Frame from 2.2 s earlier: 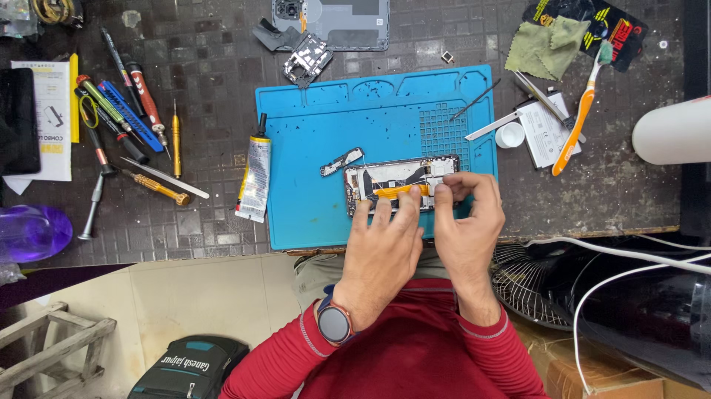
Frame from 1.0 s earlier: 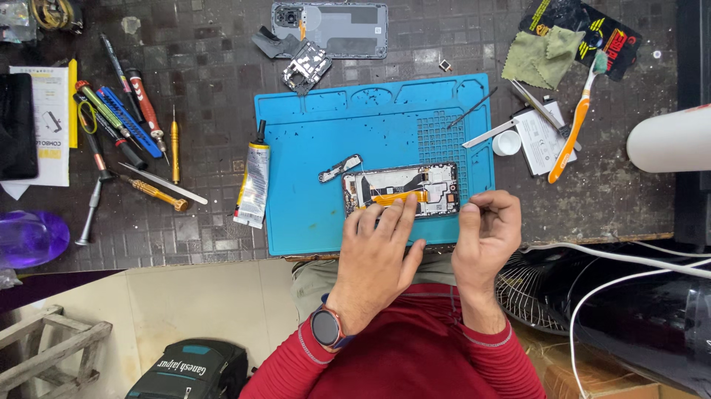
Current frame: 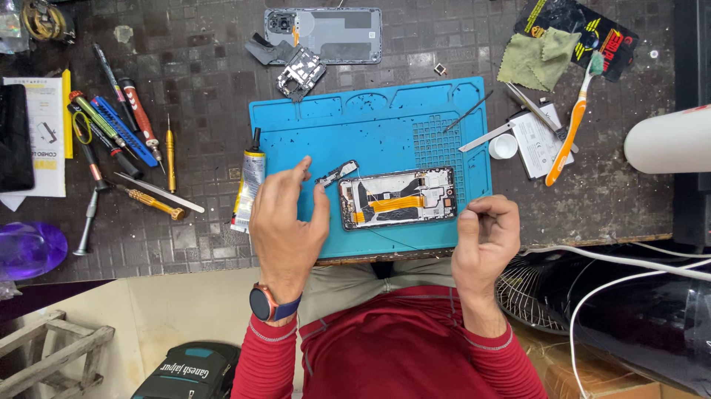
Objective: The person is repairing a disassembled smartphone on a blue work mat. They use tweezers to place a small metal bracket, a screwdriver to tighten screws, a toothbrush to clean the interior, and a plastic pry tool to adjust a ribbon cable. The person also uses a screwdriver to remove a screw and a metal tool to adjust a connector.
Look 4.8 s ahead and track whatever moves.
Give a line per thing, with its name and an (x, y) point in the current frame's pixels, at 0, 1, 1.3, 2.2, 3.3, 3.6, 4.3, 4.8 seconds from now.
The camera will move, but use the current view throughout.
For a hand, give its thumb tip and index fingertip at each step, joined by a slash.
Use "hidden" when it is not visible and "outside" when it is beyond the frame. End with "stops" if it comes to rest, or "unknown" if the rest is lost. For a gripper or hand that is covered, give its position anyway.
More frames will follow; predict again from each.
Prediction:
left hand: (317, 189)/(307, 159) (350, 232)/(348, 217) (353, 230)/(352, 220) (352, 231)/(351, 223) (363, 231)/(363, 222) (367, 231)/(368, 219) stops
right hand: (466, 209)/(476, 208) (404, 250)/(412, 234) (408, 250)/(417, 242) (431, 260)/(435, 252) (435, 215)/(442, 209) (436, 216)/(444, 210) (396, 230)/(396, 215) (390, 224)/(390, 214)

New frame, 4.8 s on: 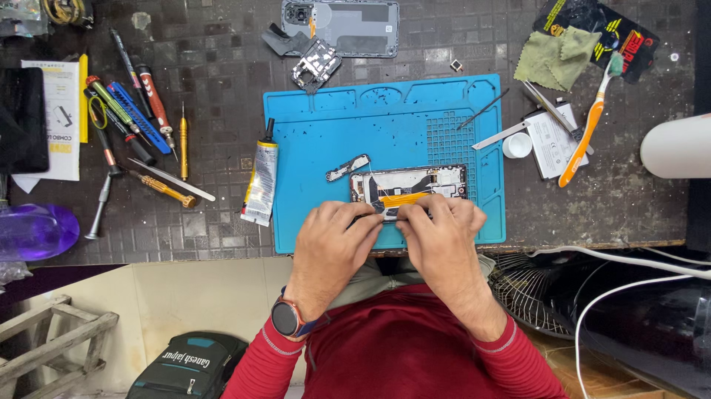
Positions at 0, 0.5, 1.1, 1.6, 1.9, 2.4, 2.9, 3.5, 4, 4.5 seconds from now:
small narrow circuit board: (348, 168) (348, 168) (348, 168) (348, 168) (350, 169) (347, 173) (355, 184) (362, 191) stops
left hand: (376, 229)/(377, 216) (376, 232)/(343, 164) (375, 229)/(328, 153) (344, 194)/(324, 168) (343, 184)/(332, 172) (346, 192)/(330, 186) (349, 197)/(341, 192) (359, 201)/(350, 202) stops

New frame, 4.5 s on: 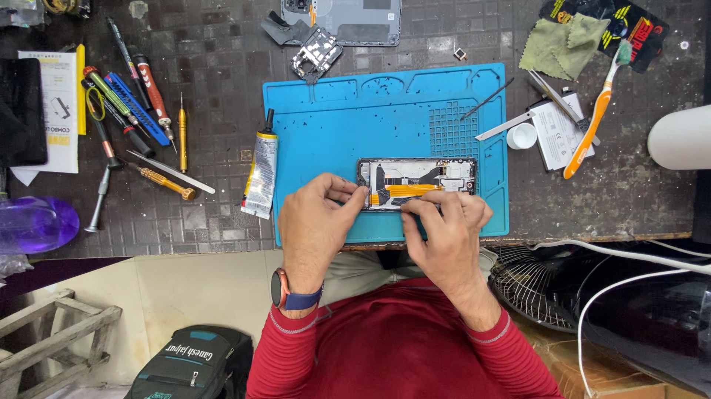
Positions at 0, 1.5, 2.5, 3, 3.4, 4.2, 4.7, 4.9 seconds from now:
opened smartphone chassis with orange ribbon cable: (417, 185) (417, 183) (417, 185) (422, 204) (425, 216) (421, 224) (353, 199) (369, 200)
small narrow circuit board: (364, 183) (364, 180) (373, 168) hidden hidden hidden hidden hidden
left hand: (364, 189)/(351, 193) (365, 187)/(352, 191) (371, 180)/(359, 177) (404, 177)/(402, 162) (414, 190)/(409, 175) (400, 183)/(405, 179) (373, 159)/(372, 146) (407, 172)/(410, 158)
right hand: (405, 215)/(407, 207) (380, 214)/(382, 207) (391, 209)/(410, 147) (444, 162)/(431, 157) (450, 172)/(446, 182) (467, 167)/(464, 181) (502, 146)/(497, 144) (563, 136)/(567, 134)

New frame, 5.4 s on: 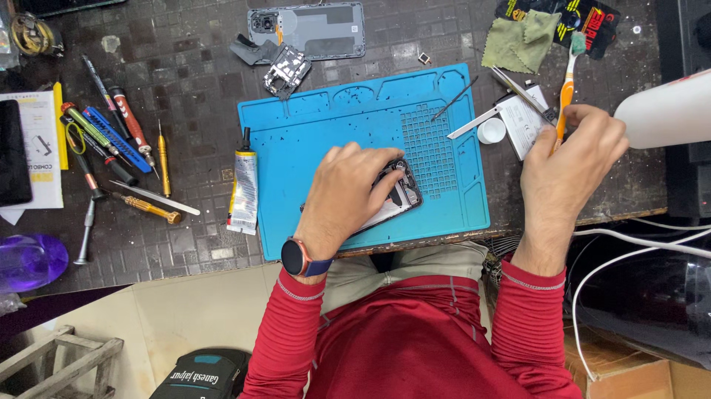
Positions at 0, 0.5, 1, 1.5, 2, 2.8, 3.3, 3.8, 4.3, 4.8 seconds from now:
grey metal precision screwdriver: hidden hidden outside outside outside outside (417, 163) (420, 170) stops
left hand: (402, 175)/(399, 155) (387, 197)/(380, 161) (258, 195)/(231, 174) (298, 218)/(282, 200) (333, 15)/outside outside (399, 178)/(400, 153) (369, 208)/(360, 184) (365, 208)/(363, 198) (368, 206)/(365, 199)
right hand: (551, 135)/(567, 124) (540, 147)/(554, 128) (522, 166)/(530, 157) (513, 165)/(524, 157) (513, 160)/(523, 154) (513, 169)/(524, 166) (415, 166)/(421, 147) (416, 177)/(450, 138) (402, 183)/(441, 138) (402, 182)/(441, 139)

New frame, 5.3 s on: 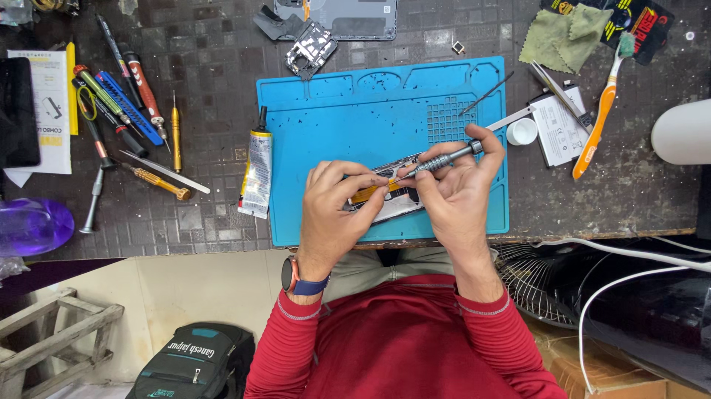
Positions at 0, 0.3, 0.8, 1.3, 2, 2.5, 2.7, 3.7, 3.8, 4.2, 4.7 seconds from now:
grey metal precision screwdriver: (441, 161) (446, 164) (502, 170) (468, 181) (438, 183) (430, 183) (431, 185) (433, 187) (433, 190) (483, 149) (527, 60)
left hand: (383, 192)/(380, 182) (388, 198)/(382, 177) (390, 226)/(406, 163) (393, 233)/(423, 180) (395, 230)/(420, 174) (394, 230)/(422, 173) (396, 231)/(422, 174) (395, 232)/(421, 175) (396, 234)/(420, 178) (394, 228)/(423, 176) (396, 231)/(419, 172)
right hand: (421, 169)/(466, 127) (423, 172)/(474, 129) (476, 174)/(556, 151) (444, 190)/(515, 154) (441, 195)/(456, 171) (441, 215)/(437, 173) (444, 210)/(440, 173) (428, 203)/(447, 175) (431, 199)/(445, 174) (469, 166)/(550, 113) (510, 64)/(542, 46)

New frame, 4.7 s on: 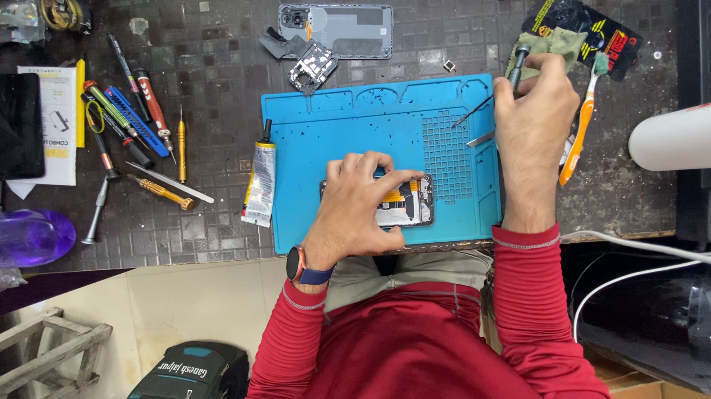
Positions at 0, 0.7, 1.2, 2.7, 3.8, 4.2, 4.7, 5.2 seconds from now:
left hand: (397, 233)/(419, 175) (392, 216)/(400, 199) (394, 210)/(390, 203) (421, 214)/(416, 204) (420, 205)/(421, 189) (414, 193)/(422, 179) (402, 193)/(418, 171) (409, 186)/(416, 170)
right hand: (501, 75)/(529, 58) (448, 209)/(453, 193) (433, 234)/(429, 218) (430, 243)/(429, 220) (427, 241)/(426, 212) (425, 242)/(424, 206) (424, 240)/(425, 202) (422, 237)/(424, 194)

